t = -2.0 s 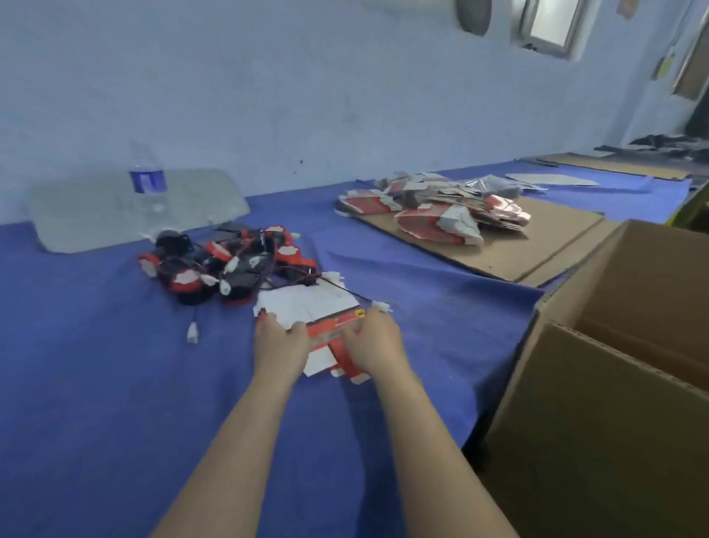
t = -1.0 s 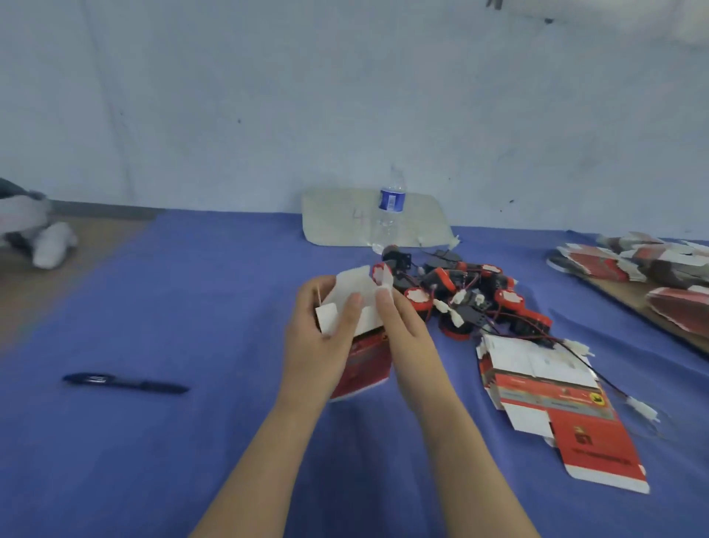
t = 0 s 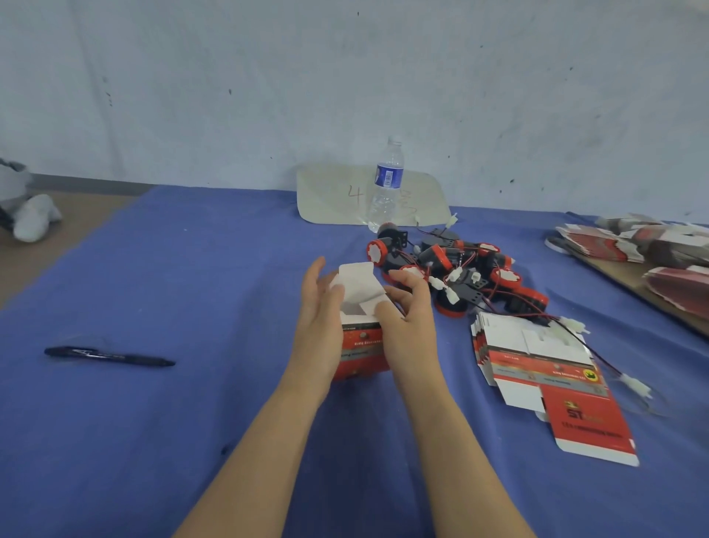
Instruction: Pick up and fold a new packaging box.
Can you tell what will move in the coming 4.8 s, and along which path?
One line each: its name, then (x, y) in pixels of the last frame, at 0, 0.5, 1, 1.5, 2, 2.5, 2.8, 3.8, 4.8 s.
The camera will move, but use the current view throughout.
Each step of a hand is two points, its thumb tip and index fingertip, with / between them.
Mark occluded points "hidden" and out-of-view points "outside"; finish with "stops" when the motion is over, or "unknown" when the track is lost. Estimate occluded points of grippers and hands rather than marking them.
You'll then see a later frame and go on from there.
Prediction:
red and white packaging box: (361, 327) (366, 316) (367, 316) (357, 319) (346, 333) (354, 333) (352, 299) (355, 315) (338, 321)
left hand: (335, 280)/(334, 251) (342, 268)/(361, 276) (342, 276)/(356, 281) (333, 296)/(345, 279) (285, 264)/(338, 285) (302, 263)/(351, 284) (314, 265)/(340, 266) (329, 326)/(304, 278) (292, 305)/(292, 299)
right hand: (379, 307)/(383, 274) (392, 301)/(387, 255) (390, 302)/(375, 263) (376, 302)/(365, 259) (337, 312)/(334, 285) (351, 303)/(337, 313) (373, 274)/(355, 297) (370, 331)/(385, 279) (317, 354)/(328, 339)

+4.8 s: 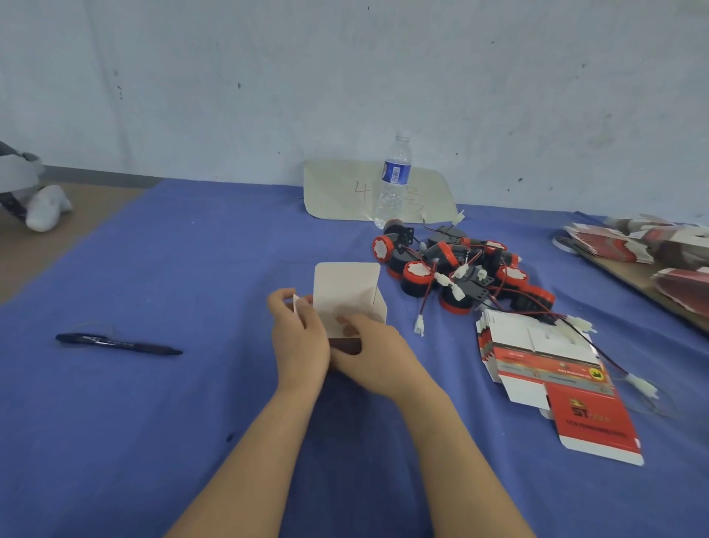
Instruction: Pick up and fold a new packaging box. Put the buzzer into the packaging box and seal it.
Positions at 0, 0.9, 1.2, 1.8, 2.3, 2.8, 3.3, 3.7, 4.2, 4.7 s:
red and white packaging box: (343, 314) (354, 320) (356, 321) (325, 312) (330, 311) (362, 319) (356, 320) (360, 322) (367, 323) (355, 328)
red and black wired buzzer: (441, 257) (441, 257) (441, 257) (438, 283) (436, 301) (396, 274) (364, 319) (367, 321) (402, 274) (362, 308)
left hand: (298, 298)/(298, 291) (322, 307)/(313, 308) (351, 313)/(320, 307) (288, 307)/(261, 277) (302, 310)/(299, 303) (366, 322)/(326, 285) (380, 345)/(381, 315) (376, 347)/(391, 323) (384, 345)/(360, 316) (383, 346)/(368, 315)
right hand: (322, 346)/(333, 332) (390, 309)/(383, 341) (400, 296)/(384, 327) (408, 288)/(422, 317) (423, 309)/(441, 290) (407, 306)/(403, 249) (365, 326)/(360, 289) (353, 309)/(375, 317) (386, 276)/(417, 232) (356, 323)/(365, 303)

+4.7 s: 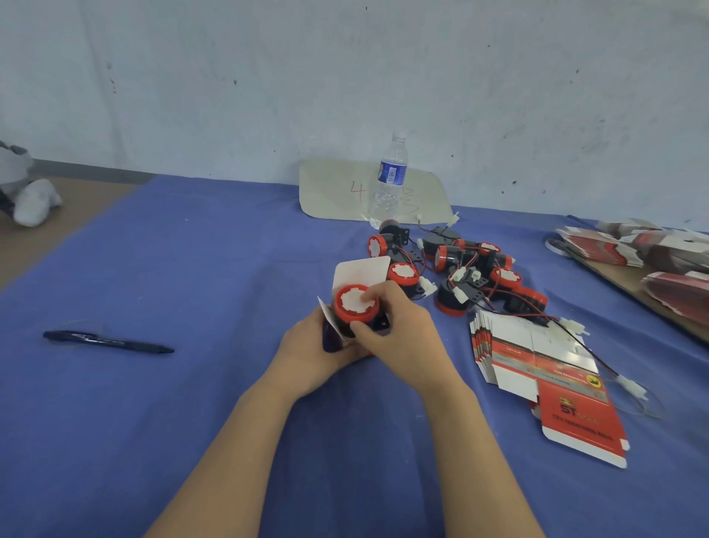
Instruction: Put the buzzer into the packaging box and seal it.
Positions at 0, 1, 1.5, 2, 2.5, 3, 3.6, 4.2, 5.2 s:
red and white packaging box: (349, 327) (352, 328) (355, 323) (367, 323) (349, 323) (350, 325) (352, 322) (353, 320) (359, 335)
red and black wired buzzer: (357, 307) (364, 320) (372, 312) (370, 312) (368, 312) (371, 313) (363, 317) (356, 326) (347, 330)
left hand: (377, 346)/(362, 315) (374, 346)/(376, 319) (373, 344)/(349, 318) (383, 344)/(369, 305) (376, 342)/(354, 309) (382, 345)/(362, 306) (373, 348)/(356, 316) (378, 349)/(354, 318) (351, 316)/(342, 319)
right hand: (351, 323)/(360, 302) (356, 320)/(357, 297) (363, 303)/(367, 297) (377, 302)/(388, 295) (347, 311)/(364, 294) (347, 307)/(366, 295) (341, 304)/(365, 309) (363, 310)/(370, 311) (381, 277)/(375, 282)

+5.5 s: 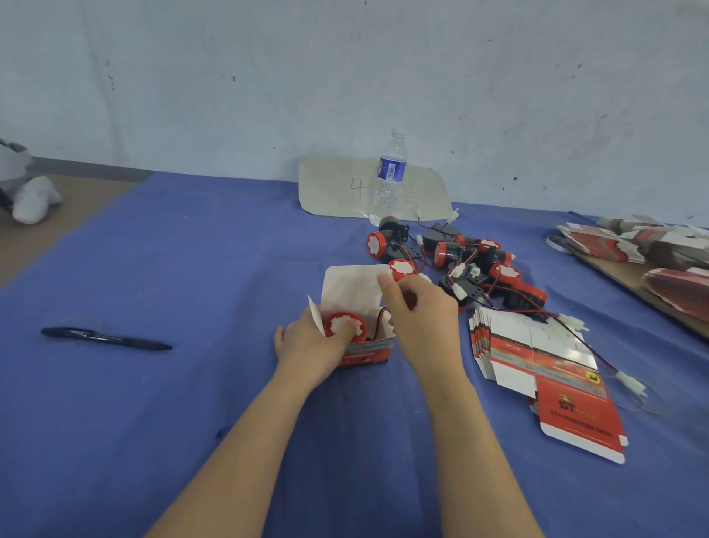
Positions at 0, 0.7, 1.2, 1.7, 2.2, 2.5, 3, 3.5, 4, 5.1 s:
left hand: (345, 311)/(337, 312) (348, 311)/(340, 314) (348, 312)/(341, 316) (351, 313)/(342, 315) (356, 314)/(323, 285) (358, 312)/(330, 299) (334, 314)/(317, 293) (319, 316)/(340, 315) (353, 316)/(355, 312) (349, 333)/(361, 305)
right hand: (381, 274)/(388, 302) (402, 291)/(403, 277) (383, 306)/(379, 291) (384, 316)/(401, 300) (375, 309)/(390, 288) (369, 320)/(366, 303) (369, 314)/(384, 284) (355, 337)/(351, 310) (366, 316)/(357, 314) (368, 334)/(359, 309)

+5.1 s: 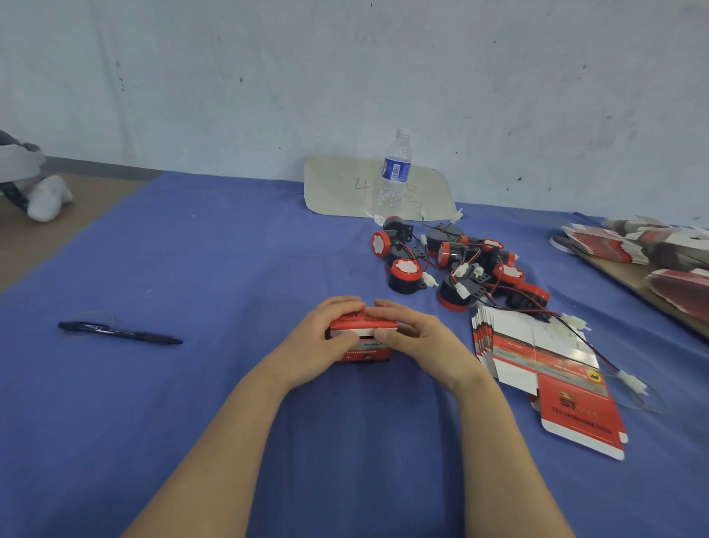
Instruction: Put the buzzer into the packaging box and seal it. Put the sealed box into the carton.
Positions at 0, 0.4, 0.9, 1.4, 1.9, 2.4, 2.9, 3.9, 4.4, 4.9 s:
red and white packaging box: (362, 337) (361, 332) (357, 320) (356, 319) (357, 319) (357, 319) (357, 318) hidden hidden hidden
left hand: (354, 329)/(366, 302) (339, 322)/(353, 286) (331, 301)/(333, 281) (336, 302)/(317, 279) (335, 306)/(318, 279) (335, 309)/(316, 283) (338, 303)/(327, 292) outside outside (366, 253)/(385, 264)
right hand: (373, 331)/(364, 307) (371, 320)/(362, 302) (368, 303)/(360, 299) (365, 304)/(359, 298) (366, 305)/(359, 297) (368, 311)/(372, 288) (371, 305)/(372, 298) unknown

